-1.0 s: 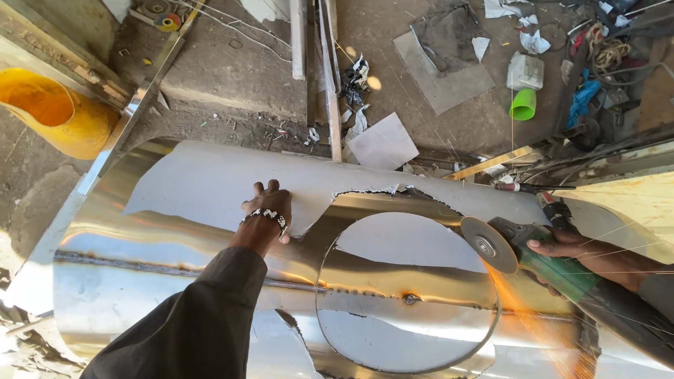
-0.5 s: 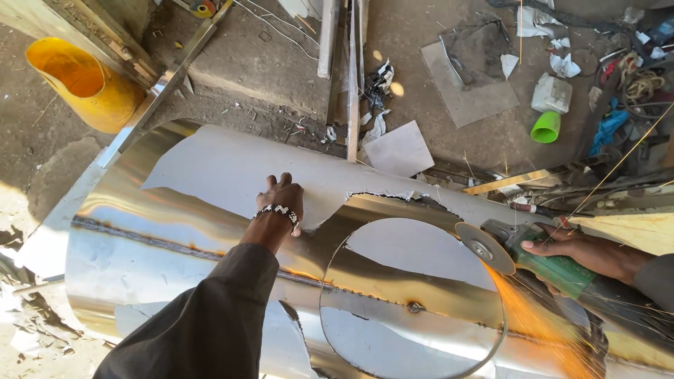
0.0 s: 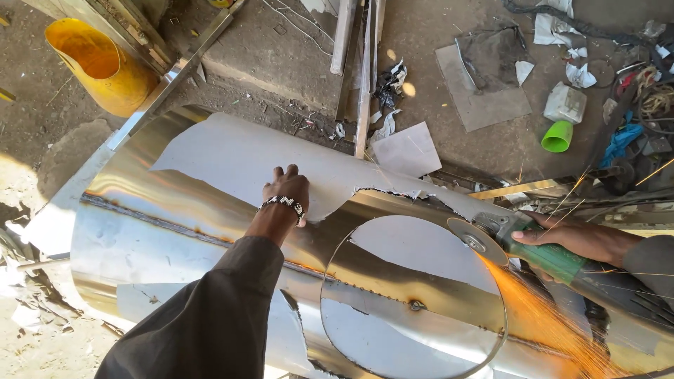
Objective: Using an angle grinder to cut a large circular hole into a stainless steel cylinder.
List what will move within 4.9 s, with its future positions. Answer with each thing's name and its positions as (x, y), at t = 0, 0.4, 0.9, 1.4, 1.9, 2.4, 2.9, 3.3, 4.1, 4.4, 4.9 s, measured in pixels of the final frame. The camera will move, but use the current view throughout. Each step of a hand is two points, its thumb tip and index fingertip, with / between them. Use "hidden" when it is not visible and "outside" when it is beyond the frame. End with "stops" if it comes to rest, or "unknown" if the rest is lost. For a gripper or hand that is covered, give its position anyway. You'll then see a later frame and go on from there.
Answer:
green angle grinder: (558, 261) (549, 253) (539, 246) (601, 353) outside (586, 370) (579, 330) (574, 305) (551, 263) (544, 255) (584, 328)
right hand: (518, 233)/(526, 210) (506, 228)/(515, 202) (495, 226)/(509, 197) (580, 304)/(576, 328) (587, 342)/(572, 356) (574, 330)/(559, 331) (557, 292)/(547, 287) (546, 268)/(537, 272) (518, 232)/(520, 204) (506, 231)/(505, 199) (569, 285)/(558, 290)

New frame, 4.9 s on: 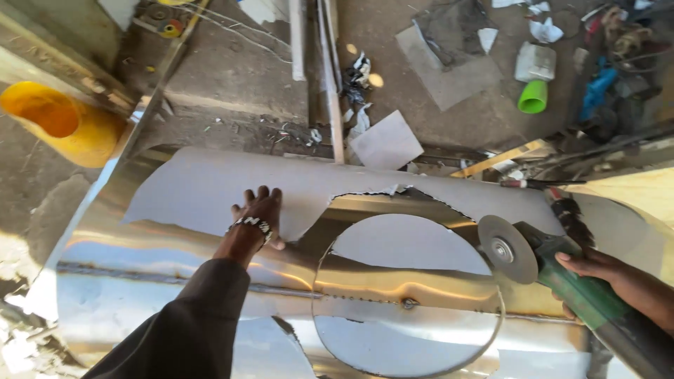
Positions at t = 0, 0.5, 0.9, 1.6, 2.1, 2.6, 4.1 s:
green angle grinder: (579, 293) (608, 344) (600, 336) (570, 276) (534, 231) (521, 219) (530, 211)
right hand: (557, 252)/(549, 258) (588, 296)/(577, 311) (572, 292)/(558, 299) (542, 244)/(531, 238) (503, 211)/(496, 190) (483, 203)/(478, 174) (492, 197)/(492, 182)

